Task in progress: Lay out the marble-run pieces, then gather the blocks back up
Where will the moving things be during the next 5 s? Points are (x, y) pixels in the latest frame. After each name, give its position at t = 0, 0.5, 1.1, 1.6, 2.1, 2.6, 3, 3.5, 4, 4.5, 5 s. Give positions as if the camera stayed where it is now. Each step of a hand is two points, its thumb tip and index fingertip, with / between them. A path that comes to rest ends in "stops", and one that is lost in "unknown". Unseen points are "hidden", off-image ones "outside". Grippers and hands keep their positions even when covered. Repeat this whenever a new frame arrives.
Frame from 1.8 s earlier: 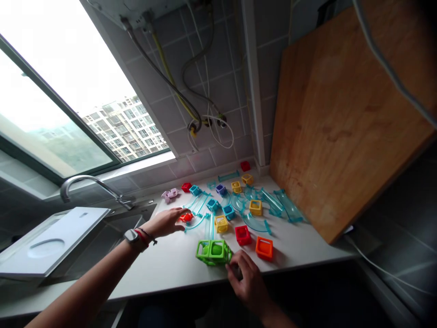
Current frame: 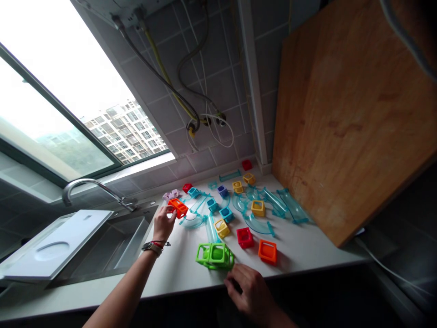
orange cube block: (174, 205) (162, 208) (188, 292) (206, 277) (200, 282) (210, 304) (211, 302) (214, 299) (214, 304) (216, 305) (212, 309)
orange cube block: (182, 210) (175, 211) (217, 314) (230, 296) (241, 291) (234, 286) (234, 286) (237, 282) (236, 285) stops
left hand: (177, 210)/(174, 208) (169, 214)/(165, 214) (203, 317)/(198, 310) (208, 292)/(211, 265) (189, 272)/(205, 261) (197, 281)/(219, 279) (223, 298)/(223, 282) (227, 296)/(229, 284) (227, 299)/(230, 290) (230, 302)/(232, 295) (228, 304)/(231, 300)
right hand: (229, 281)/(229, 286) (231, 281)/(232, 288) outside/(223, 285) (233, 311)/(236, 286) (248, 297)/(245, 273) (237, 303)/(236, 266) (241, 308)/(237, 267) (242, 300)/(237, 265) (242, 301)/(237, 268) (241, 298)/(239, 268) (240, 302)/(236, 271)

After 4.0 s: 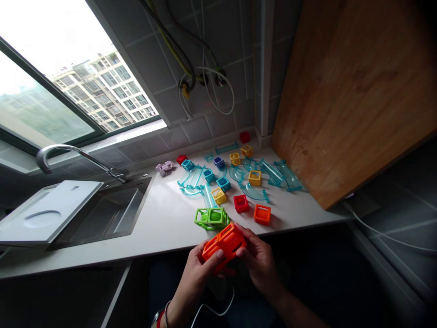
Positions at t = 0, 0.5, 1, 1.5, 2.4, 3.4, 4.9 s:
orange cube block: (215, 252) (216, 253) (214, 256) (208, 251) (200, 227) (187, 223) (204, 242)
orange cube block: (233, 240) (233, 241) (231, 241) (229, 241) (214, 233) (190, 203) (209, 224)
orange cube block: (262, 214) (262, 214) (262, 214) (262, 214) hidden (264, 189) (214, 203)
left hand: (225, 250)/(226, 244) (227, 252)/(228, 247) (226, 254)/(227, 251) (224, 261)/(216, 234) (203, 242)/(205, 220) (181, 220)/(195, 204) (203, 230)/(220, 221)
right hand: (239, 250)/(234, 226) (238, 248)/(235, 227) (237, 251)/(233, 229) (234, 256)/(233, 228) (220, 258)/(222, 217) (262, 193)/(264, 180) (208, 216)/(221, 194)

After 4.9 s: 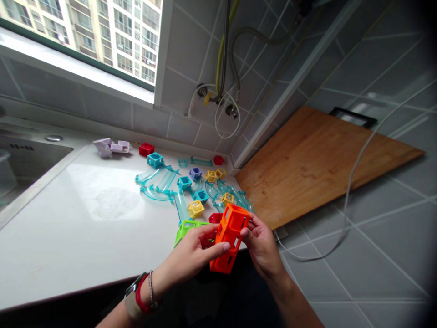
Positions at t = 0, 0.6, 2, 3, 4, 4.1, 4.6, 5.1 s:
orange cube block: (223, 260) (220, 257) (219, 248) (174, 152) stops
orange cube block: (229, 240) (225, 243) (225, 230) (178, 146) stops
orange cube block: (236, 219) (234, 225) (234, 209) (179, 139) stops
left hand: (232, 245)/(234, 237) (232, 245)/(229, 224) (224, 241)/(220, 213) (189, 207)/(195, 206) (182, 201)/(188, 204) (182, 200)/(188, 204) (182, 204)/(187, 203) (183, 253)/(193, 219)
right hand: (242, 231)/(236, 211) (240, 241)/(234, 216) (239, 229)/(242, 189) (179, 142)/(180, 140) (180, 141)/(182, 140) (179, 141)/(181, 139) (182, 144)/(187, 131) (207, 218)/(200, 207)

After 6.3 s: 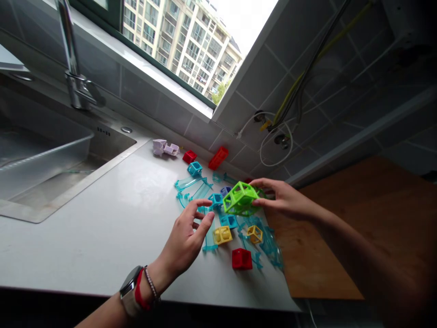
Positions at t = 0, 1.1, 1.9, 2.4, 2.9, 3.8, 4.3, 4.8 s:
green block assembly: (240, 198) (229, 165) (229, 165) (228, 166) (228, 166) (228, 166) (228, 166) (224, 168)
left hand: (213, 213)/(212, 206) (214, 216)/(216, 222) (214, 217)/(216, 223) (215, 219)/(218, 224) (215, 220)/(218, 225) stops
right hand: (254, 203)/(247, 188) (232, 162)/(232, 158) (231, 162)/(233, 158) (229, 177)/(231, 175) (226, 177)/(228, 174) (225, 180)/(227, 176) (230, 170)/(231, 164) (224, 173)/(223, 160)

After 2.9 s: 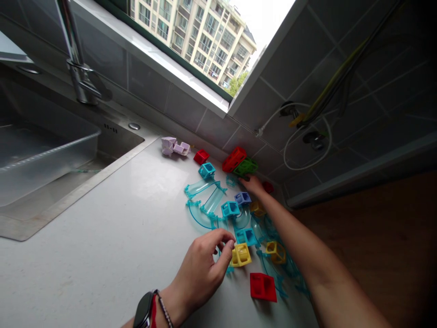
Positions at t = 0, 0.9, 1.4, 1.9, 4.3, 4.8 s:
left hand: (234, 243)/(237, 249) (234, 246)/(237, 252) (234, 245)/(237, 251) (235, 247)/(238, 253) (242, 144)/(240, 156) (244, 155)/(236, 156)
right hand: (240, 179)/(243, 176) (239, 182)/(242, 179) (246, 172)/(247, 165) (239, 175)/(238, 161) unknown

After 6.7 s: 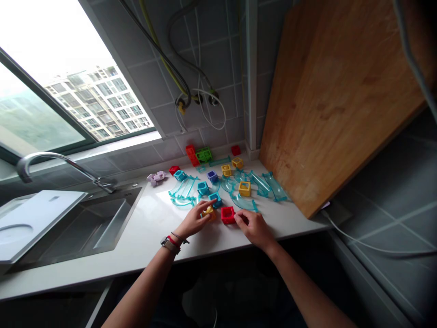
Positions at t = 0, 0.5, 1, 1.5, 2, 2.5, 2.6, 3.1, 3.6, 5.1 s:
yellow cube block: (209, 213) (205, 211) (195, 211) (200, 193) (209, 192) (209, 190) (210, 189) (214, 191) (208, 193) (209, 187)
yellow cube block: (244, 189) (244, 189) (244, 189) (245, 188) (237, 184) (234, 176) (235, 176) (231, 182) (223, 184) (223, 182)
left hand: (211, 215)/(217, 200) (203, 208)/(211, 202) (191, 206)/(193, 199) (194, 189)/(201, 184) (201, 186)/(209, 184) (202, 185)/(208, 182) (203, 185)/(210, 182) (206, 187)/(215, 185) (205, 187)/(206, 186) (208, 187)/(203, 178)
right hand: (236, 216)/(234, 220) (237, 217)/(234, 220) (243, 206)/(241, 210) (246, 192)/(247, 193) (236, 180)/(244, 186) (235, 172)/(241, 181) (236, 170)/(242, 180) (232, 171)/(236, 181) (223, 189)/(228, 187) (223, 189)/(226, 187)

